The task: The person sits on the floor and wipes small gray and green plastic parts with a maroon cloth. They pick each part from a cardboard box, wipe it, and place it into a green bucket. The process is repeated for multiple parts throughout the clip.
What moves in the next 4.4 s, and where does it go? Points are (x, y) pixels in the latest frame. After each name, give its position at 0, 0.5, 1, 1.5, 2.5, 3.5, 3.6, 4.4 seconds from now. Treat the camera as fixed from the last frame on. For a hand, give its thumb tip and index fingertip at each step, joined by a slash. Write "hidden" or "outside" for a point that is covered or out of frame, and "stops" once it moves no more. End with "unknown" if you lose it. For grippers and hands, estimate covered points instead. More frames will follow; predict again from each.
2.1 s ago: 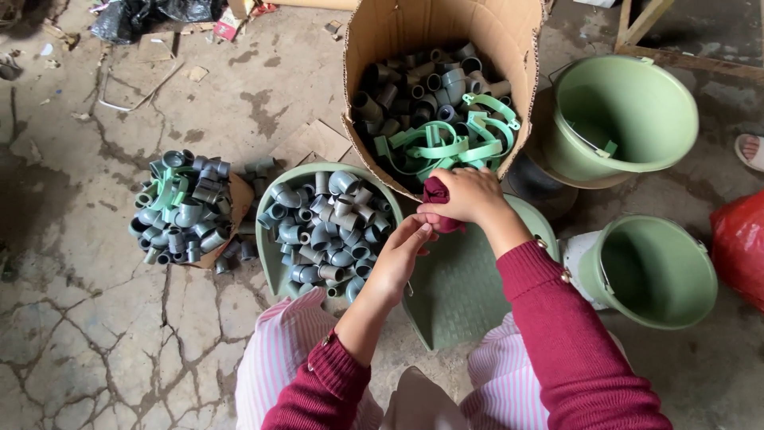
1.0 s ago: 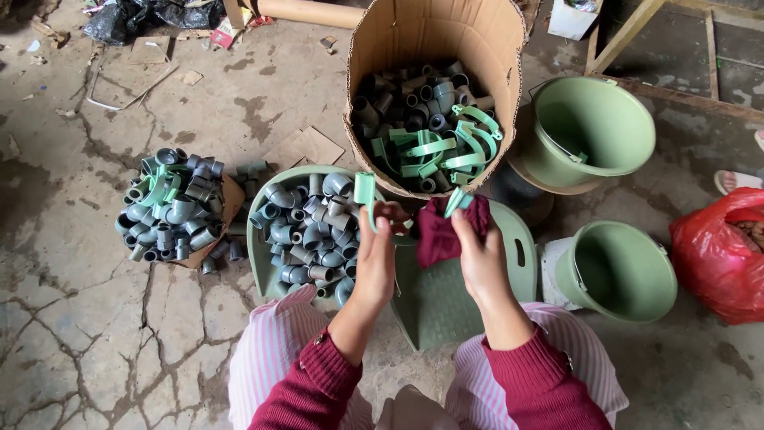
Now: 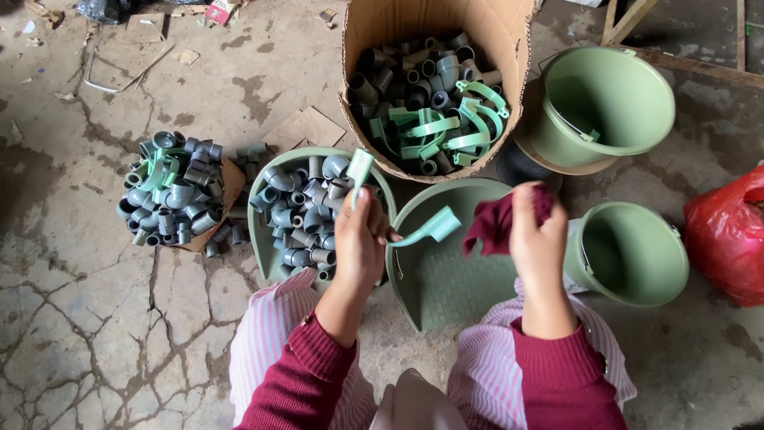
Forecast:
maroon cloth: (501, 221) (422, 243) (439, 226) (520, 197) (484, 204) (424, 236) (416, 236) (429, 253)
green curved plastic pipe clamp: (384, 236) (389, 225) (400, 224) (402, 217) (383, 240) (392, 230) (389, 229) (395, 243)
left hand: (362, 192)/(373, 200) (370, 187)/(381, 204) (383, 213)/(402, 231) (383, 197)/(390, 230) (370, 199)/(372, 233) (398, 212)/(416, 203) (398, 206)/(419, 204) (415, 237)/(419, 230)
right hand: (524, 188)/(517, 201) (408, 241)/(412, 229) (450, 195)/(450, 220) (566, 178)/(529, 187) (487, 177)/(491, 193) (398, 220)/(402, 230) (389, 221)/(395, 228) (402, 250)/(427, 266)

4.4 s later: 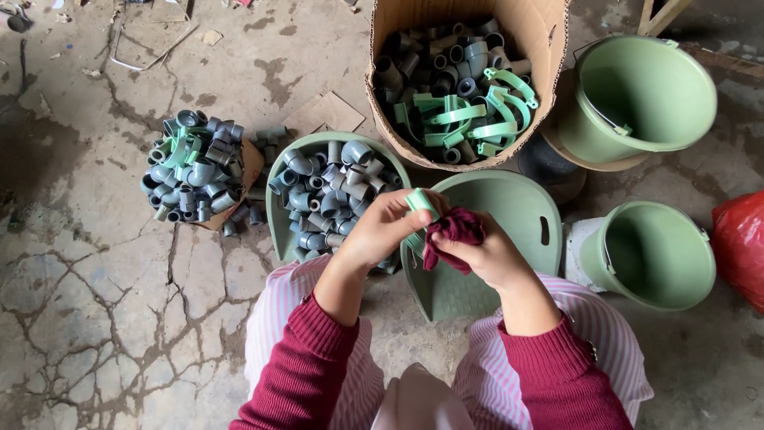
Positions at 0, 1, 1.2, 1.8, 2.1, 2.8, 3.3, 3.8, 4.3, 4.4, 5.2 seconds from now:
maroon cloth: (452, 235) (447, 235) (439, 233) (438, 255) (435, 253) (482, 189) (513, 191) (480, 195) (495, 191) (471, 193) (483, 202)
green curved plastic pipe clamp: (418, 225) (417, 224) (407, 216) (407, 238) (416, 251) (395, 164) (448, 195) (429, 196) (448, 195) (438, 196) (446, 209)
left hand: (439, 219)/(443, 213) (399, 175)/(417, 214) (378, 167)/(397, 209) (398, 193)/(395, 227) (430, 219)/(396, 240) (380, 164)/(390, 182) (448, 207)/(458, 217) (431, 198)/(443, 214) (444, 202)/(453, 221) (437, 198)/(445, 216) (440, 199)/(462, 227)
right hand: (425, 231)/(449, 249) (430, 235)/(446, 252) (416, 242)/(432, 254) (400, 274)/(423, 272) (396, 260)/(418, 261) (501, 162)/(485, 163) (478, 184)/(512, 164) (447, 190)/(464, 182) (462, 174)/(477, 178) (437, 194)/(449, 198) (442, 199)/(454, 203)

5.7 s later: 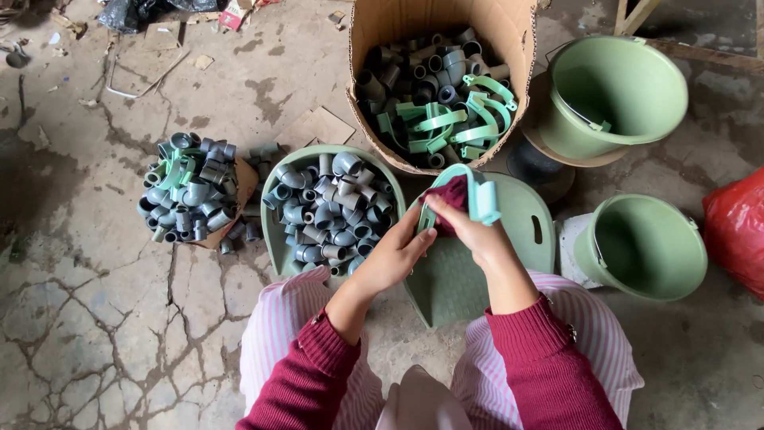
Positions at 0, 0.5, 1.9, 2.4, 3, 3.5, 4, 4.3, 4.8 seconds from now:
maroon cloth: (448, 203) (482, 184) (481, 208) (440, 227) (447, 227) (479, 212) (473, 232) (601, 158) (565, 129)
green curved plastic pipe clamp: (451, 174) (448, 208) (460, 220) (420, 207) (429, 208) (416, 215) (405, 223) (553, 73) (595, 105)
left hand: (435, 229)/(440, 220) (445, 248)/(441, 261) (443, 248)/(439, 230) (384, 216)/(405, 235) (413, 219)/(413, 247) (405, 203)/(393, 247) (398, 201)/(382, 248) (369, 185)/(394, 187) (411, 192)/(425, 196)
right hand: (427, 197)/(438, 195) (448, 189)/(471, 177) (483, 171)/(471, 187) (408, 222)/(424, 219) (414, 228)/(434, 229) (445, 213)/(460, 188) (448, 235)/(442, 210) (606, 118)/(604, 125) (578, 109)/(581, 115)

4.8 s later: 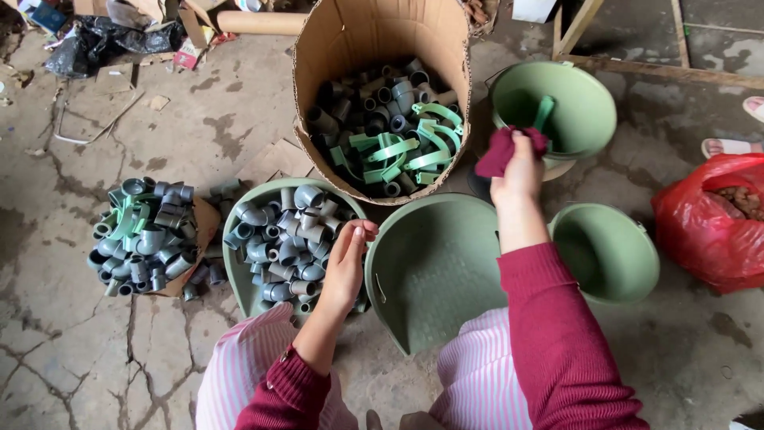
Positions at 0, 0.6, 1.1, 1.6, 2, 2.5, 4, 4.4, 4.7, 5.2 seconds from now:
maroon cloth: (507, 150) (404, 155) (390, 190) (404, 236) (423, 256) (398, 268) (366, 266) (397, 238) (414, 239) (422, 233)
green curved plastic pipe clamp: (393, 150) (379, 151) (355, 163) (365, 222) (396, 270) (365, 257) (314, 262) (361, 255) (372, 252) (375, 250)
left hand: (360, 227)/(376, 229) (348, 218)/(363, 218) (352, 226)/(331, 197) (365, 250)/(369, 256) (385, 287)/(374, 305) (352, 242)/(365, 294) (271, 242)/(309, 283) (362, 290)/(360, 313) (375, 306)/(373, 312) (387, 278)/(399, 244)
right hand: (516, 132)/(520, 137) (404, 136)/(406, 141) (367, 188)/(374, 162) (390, 225)/(390, 204) (400, 219)/(400, 226) (378, 252)/(379, 252) (338, 260)/(367, 221) (370, 239)/(374, 225) (392, 219)/(394, 222) (384, 220)/(407, 207)

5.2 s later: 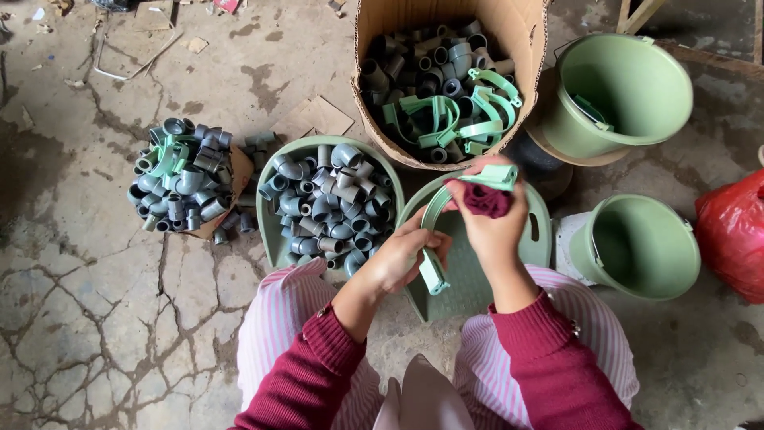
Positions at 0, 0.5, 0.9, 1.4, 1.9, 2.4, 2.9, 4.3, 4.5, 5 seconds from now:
maroon cloth: (487, 197) (506, 187) (482, 210) (471, 219) (493, 194) (465, 202) (496, 183) (484, 116) (472, 153) (459, 223)
green curved plastic pipe clamp: (434, 209) (427, 190) (406, 180) (421, 199) (437, 234) (429, 215) (454, 183) (588, 104) stops
green curved plastic pipe clamp: (480, 129) (480, 129) (480, 129) (480, 129) (480, 129) (480, 129) (480, 129) (466, 86) (422, 117) (400, 192)
left hand: (438, 240)/(453, 208) (440, 229)/(446, 207) (379, 192)/(392, 188) (391, 195)/(400, 209) (428, 239)/(419, 233) (429, 222)/(421, 219) (440, 224)/(443, 186) (421, 202)/(416, 173) (419, 193)/(406, 153) (392, 189)/(417, 171)
right hand: (449, 179)/(475, 169) (477, 169)/(509, 157) (450, 220)/(451, 182) (440, 206)/(442, 201) (453, 191)/(461, 173) (448, 182)/(454, 174) (483, 151)/(485, 154) (470, 98)/(482, 89) (447, 136)/(450, 120) (431, 231)/(455, 197)

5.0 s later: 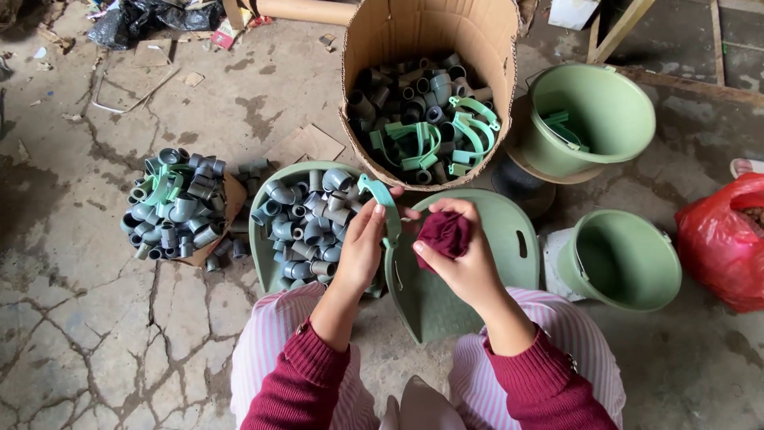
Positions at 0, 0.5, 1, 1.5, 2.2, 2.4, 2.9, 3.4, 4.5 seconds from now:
maroon cloth: (443, 235) (449, 231) (446, 246) (444, 254) (449, 249) (444, 253) (452, 253) (441, 239) (449, 253)
green curved plastic pipe clamp: (387, 208) (420, 236) (420, 250) (415, 260) (393, 241) (391, 258) (396, 251) (393, 256) (388, 262)
left hand: (380, 206)/(403, 188) (411, 246)/(417, 267) (409, 256)/(398, 286) (409, 267)/(385, 290) (380, 248)/(389, 257) (402, 236)/(401, 266) (401, 229)/(383, 258) (410, 231)/(401, 261) (397, 244)/(381, 265)
right hand: (418, 244)/(439, 211) (428, 227)/(445, 212) (428, 230)/(431, 228) (425, 235)/(426, 234) (437, 256)/(417, 218) (428, 260)/(414, 223) (429, 265)/(414, 233) (418, 240)/(425, 213) (423, 259)/(414, 224)

